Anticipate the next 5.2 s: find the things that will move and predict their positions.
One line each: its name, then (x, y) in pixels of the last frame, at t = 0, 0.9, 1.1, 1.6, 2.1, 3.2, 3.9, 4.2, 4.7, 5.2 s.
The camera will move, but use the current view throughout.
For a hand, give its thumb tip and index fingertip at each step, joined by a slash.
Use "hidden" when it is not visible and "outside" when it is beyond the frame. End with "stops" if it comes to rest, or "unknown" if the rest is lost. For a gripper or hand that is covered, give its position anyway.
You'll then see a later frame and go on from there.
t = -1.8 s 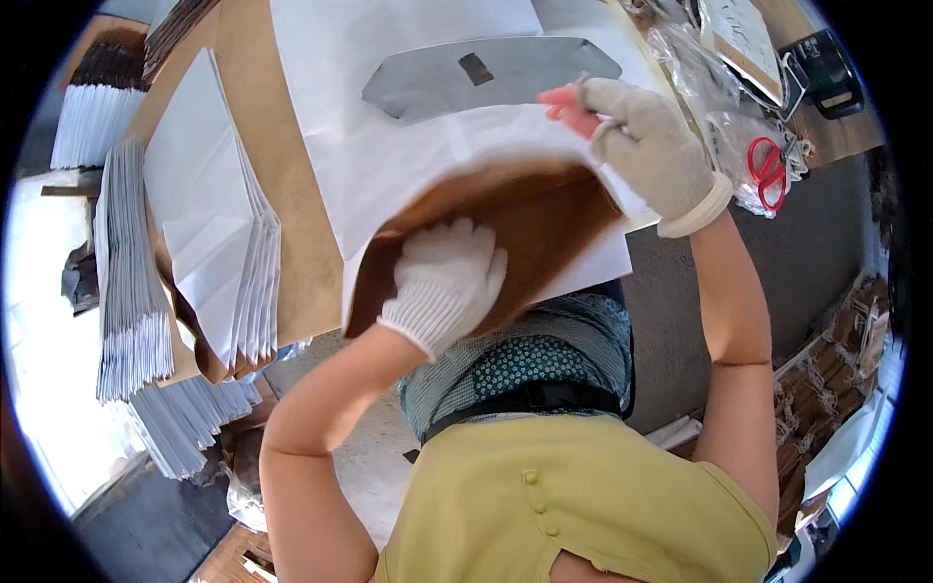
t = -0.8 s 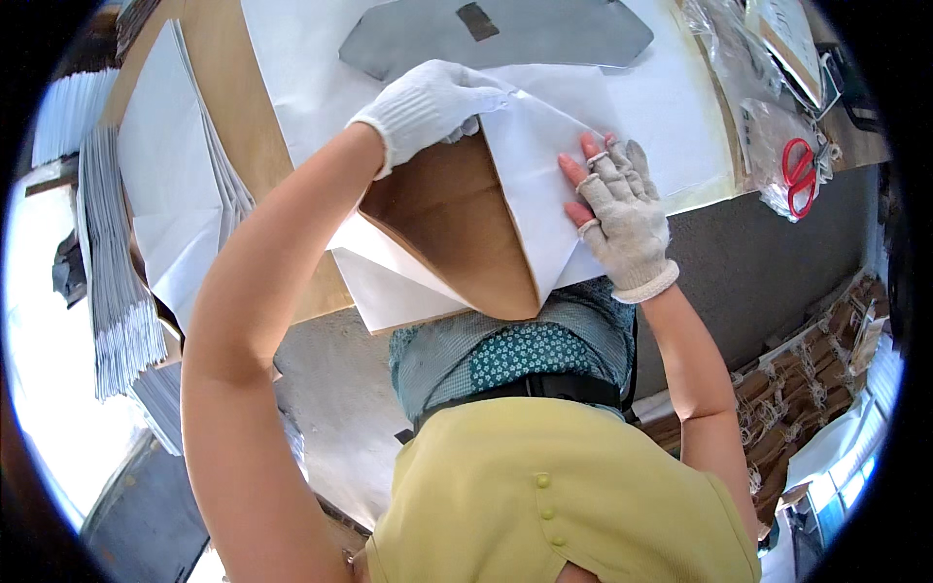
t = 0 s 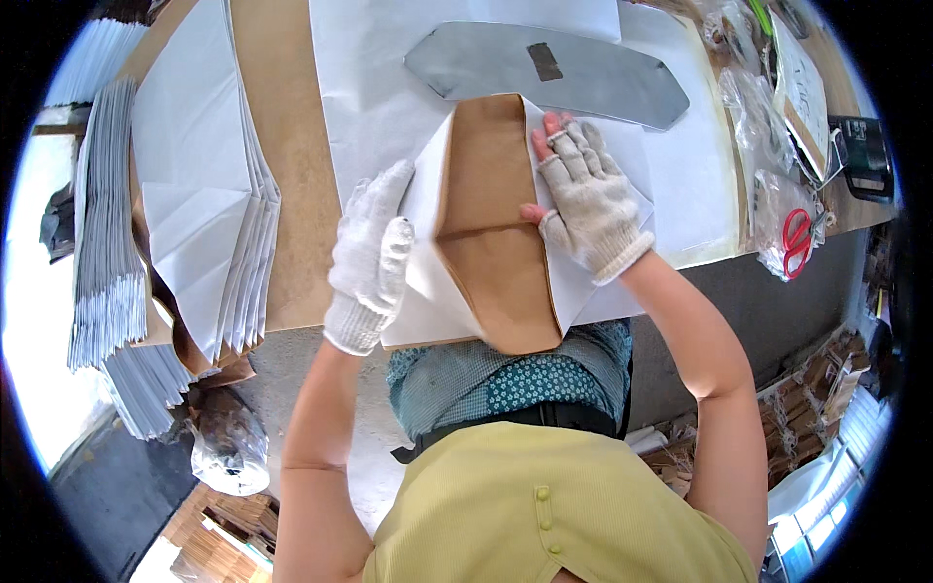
grey metal template plate: (547, 70) (547, 70) (547, 70) (547, 70) (556, 75) (501, 225) (495, 217) (505, 186) stops
white paper bag with brown lining: (488, 204) (508, 200) (521, 200) (510, 192) (515, 156) (517, 159) (507, 163) (503, 160) (500, 172) (491, 176)
left hand: (407, 219)/(402, 172) (410, 207)/(394, 164) (436, 208)/(408, 158) (494, 177)/(455, 115) (456, 241)/(421, 182) (414, 291)/(412, 266) (457, 273)/(451, 258) (440, 206)/(416, 144) (448, 228)/(472, 208) (457, 229)/(444, 188)
right hand: (530, 205)/(543, 134) (469, 217)/(449, 186) (549, 240)/(527, 215) (516, 338)/(493, 326) (660, 126)/(672, 103) (627, 179)/(626, 161) (611, 254)/(610, 217) (598, 214)/(585, 143) (596, 231)/(589, 178) (519, 210)/(502, 178)

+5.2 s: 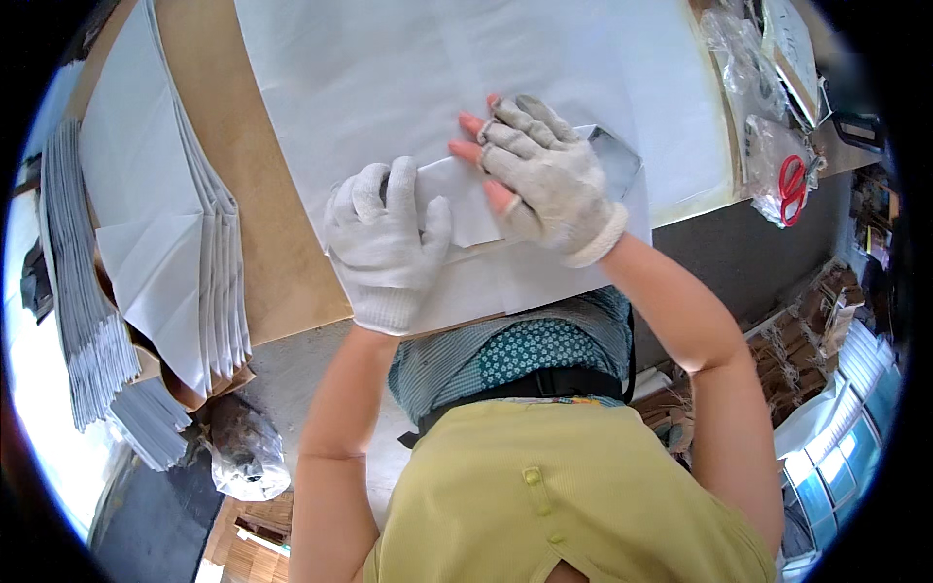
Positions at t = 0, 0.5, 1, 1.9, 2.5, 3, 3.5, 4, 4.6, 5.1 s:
grey metal template plate: (612, 160) (612, 160) (495, 119) outside outside outside outside outside outside outside
white paper bag with brown lining: (459, 138) (456, 107) (434, 32) (143, 189) stops
white paper bag with brown lining: (488, 289) (488, 289) (488, 289) (488, 289) outside hidden hidden outside (484, 75) (491, 105)
left hand: (429, 206)/(408, 164) (351, 216)/(340, 184) (277, 199)/(299, 196) (259, 351)/(266, 340) (325, 166)/(323, 140) outside outside (364, 182)/(368, 176) (411, 196)/(380, 146) (330, 171)/(307, 147)
right hand: (495, 177)/(471, 144) (580, 139)/(556, 104) (614, 98)/(619, 90) (666, 191)/(663, 194) (639, 84)/(634, 86) outside outside (666, 147)/(660, 161) (517, 78)/(505, 29) (662, 202)/(668, 178)

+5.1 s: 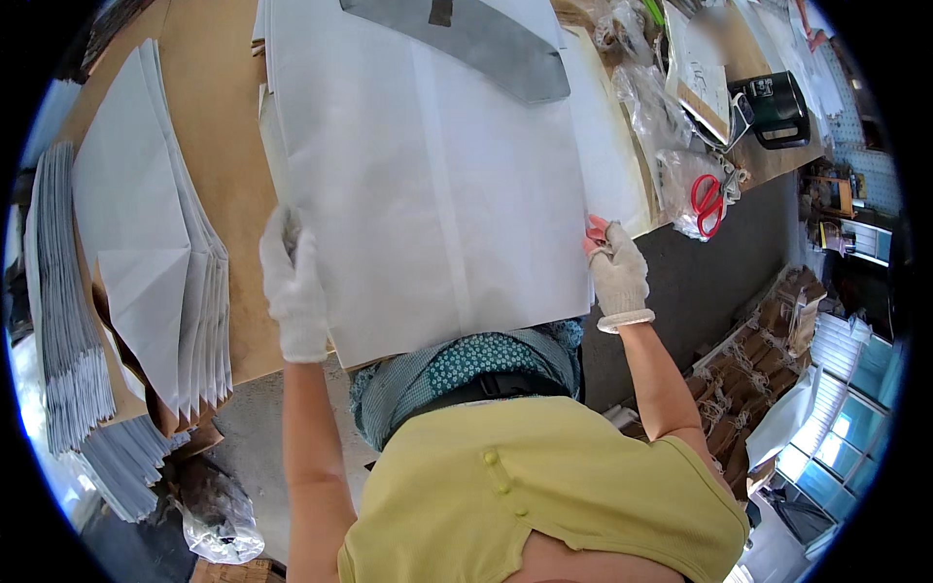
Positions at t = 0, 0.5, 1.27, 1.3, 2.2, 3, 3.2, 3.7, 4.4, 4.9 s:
white paper bag with brown lining: (434, 175) (425, 184) (426, 149) (423, 146) (428, 147) (422, 125) (414, 108) (407, 119) (398, 186) (413, 184)
left hand: (308, 230)/(287, 209) (297, 200)/(287, 200) (314, 263)/(312, 277) (312, 254)/(311, 279) (392, 208)/(364, 180) (373, 183)/(357, 152) (386, 172)/(386, 121) (404, 217)/(418, 164) (443, 310)/(446, 276) (484, 234)/(473, 227)
right hand: (588, 242)/(592, 220) (576, 212)/(579, 198) (625, 150)/(616, 149) (621, 137)/(611, 139) (551, 124)/(571, 117) (546, 136)/(548, 107) (565, 112)/(569, 93) (543, 159)/(545, 145) (525, 204)/(518, 194) (567, 164)/(556, 153)

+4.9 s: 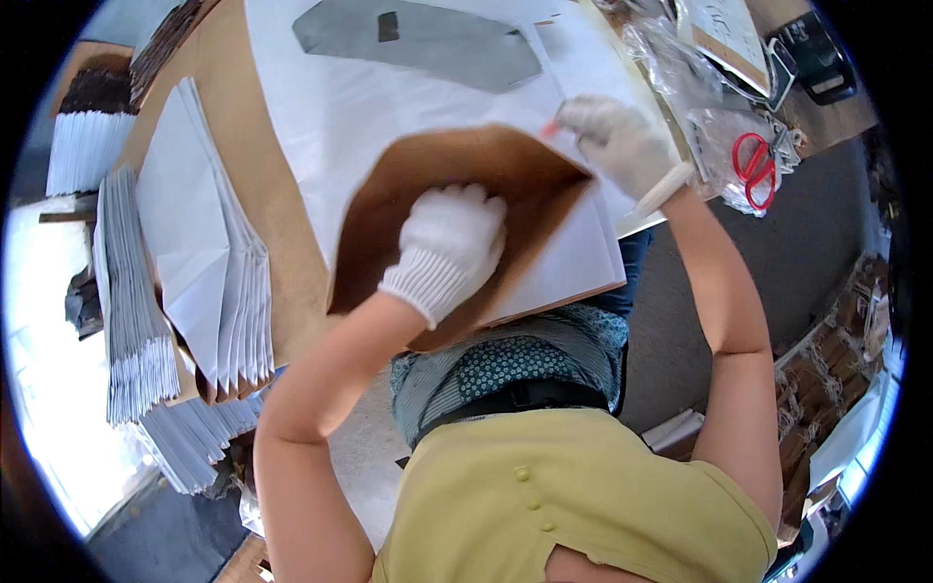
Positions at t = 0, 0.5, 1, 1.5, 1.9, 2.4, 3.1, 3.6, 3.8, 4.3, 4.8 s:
grey metal template plate: (413, 39) (413, 39) (413, 39) (413, 39) (413, 39) (413, 38) (414, 36) (413, 35) (433, 24) (465, 221) (450, 232)
white paper bag with brown lining: (445, 182) (461, 195) (440, 213) (443, 207) (406, 215) (418, 207) (411, 170) (412, 179) (411, 180) (404, 177) (404, 177)
left hand: (494, 224)/(484, 218) (515, 214)/(509, 196) (466, 148)/(441, 164) (466, 141)/(450, 146) (335, 233)/(346, 203) (390, 226)/(348, 191) (424, 234)/(381, 187) (413, 260)/(371, 218) (411, 264)/(372, 221) (379, 294)/(357, 257) (374, 299)/(365, 281)
right hand: (570, 139)/(558, 128) (568, 209)/(558, 172) (541, 232)/(537, 183) (524, 278)/(493, 237) (490, 204)/(475, 141) (511, 341)/(477, 326) (511, 71)/(527, 32) (507, 86)/(530, 33) (537, 63)/(553, 41) (607, 174)/(604, 156) (579, 175)/(572, 157)

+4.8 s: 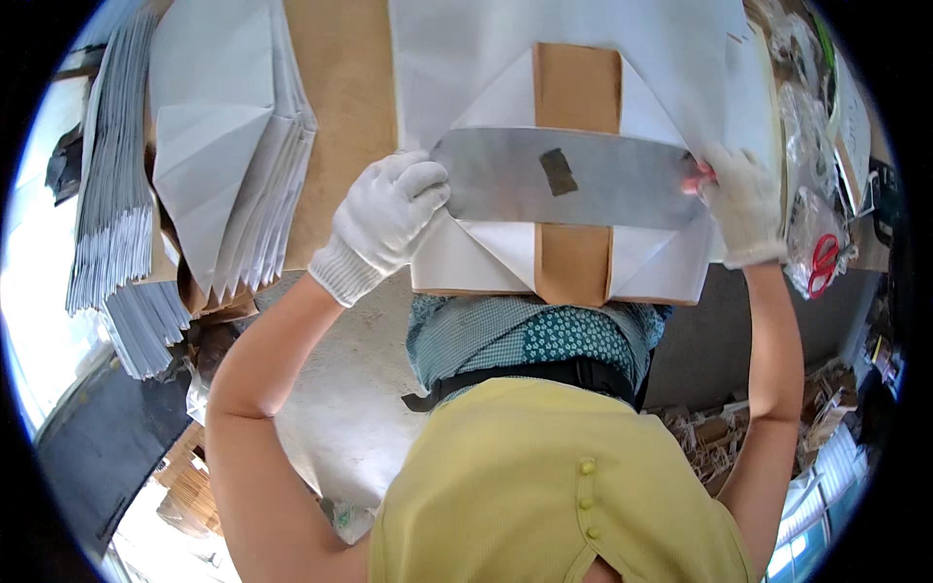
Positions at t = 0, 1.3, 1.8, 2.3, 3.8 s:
grey metal template plate: (563, 176) (593, 8) stops
white paper bag with brown lining: (574, 109) (565, 120) (568, 117) (568, 115) (220, 121)
left hand: (444, 216)/(446, 193) (512, 149)/(519, 123) (549, 204)/(557, 184) (530, 151)/(533, 119) (134, 229)/(118, 230)
right hand: (699, 183)/(701, 165) (664, 200)/(666, 127) (619, 176)/(605, 139) (589, 151)/(576, 115) (698, 298)/(698, 240)

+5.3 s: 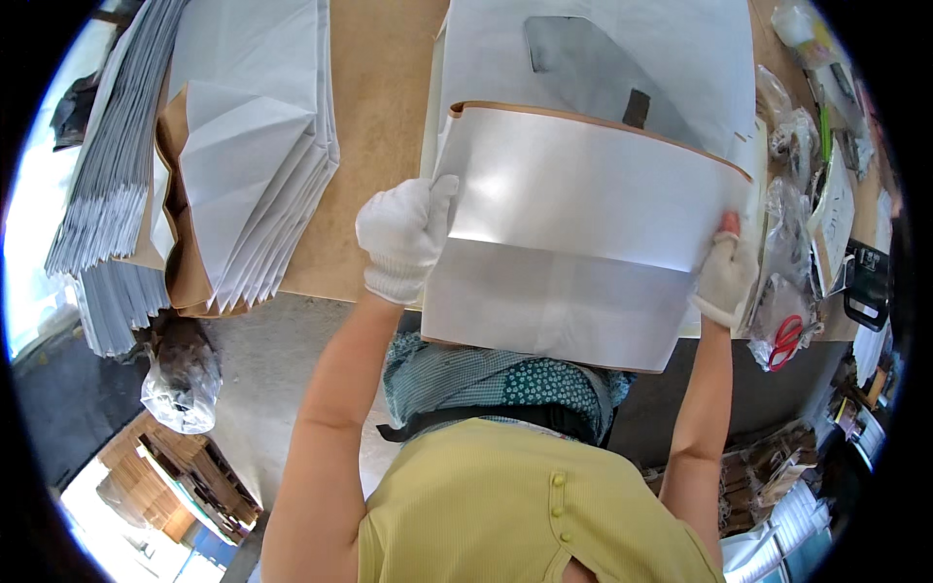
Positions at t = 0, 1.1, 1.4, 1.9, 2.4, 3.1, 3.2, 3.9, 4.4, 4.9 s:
white paper bag with brown lining: (583, 160) (583, 153) (600, 130) (655, 81) (653, 186) (586, 217) (578, 228) (584, 229) (564, 239) (565, 228)
left hand: (454, 186)/(433, 212) (540, 192)/(521, 153) (542, 189)/(523, 148) (544, 205)/(560, 141) (558, 275)/(603, 241) (528, 357)/(515, 333) (543, 315)/(528, 298) (582, 259)/(598, 233) (629, 192)/(594, 175) (646, 161)/(624, 139)
right hand: (725, 225)/(722, 217) (546, 188)/(557, 140) (660, 211)/(680, 176) (695, 187)/(712, 168) (695, 263)/(703, 256) (725, 269)/(719, 241) (731, 253)/(727, 226) (657, 303)/(674, 266) (621, 301)/(641, 262) (608, 273)/(646, 221)

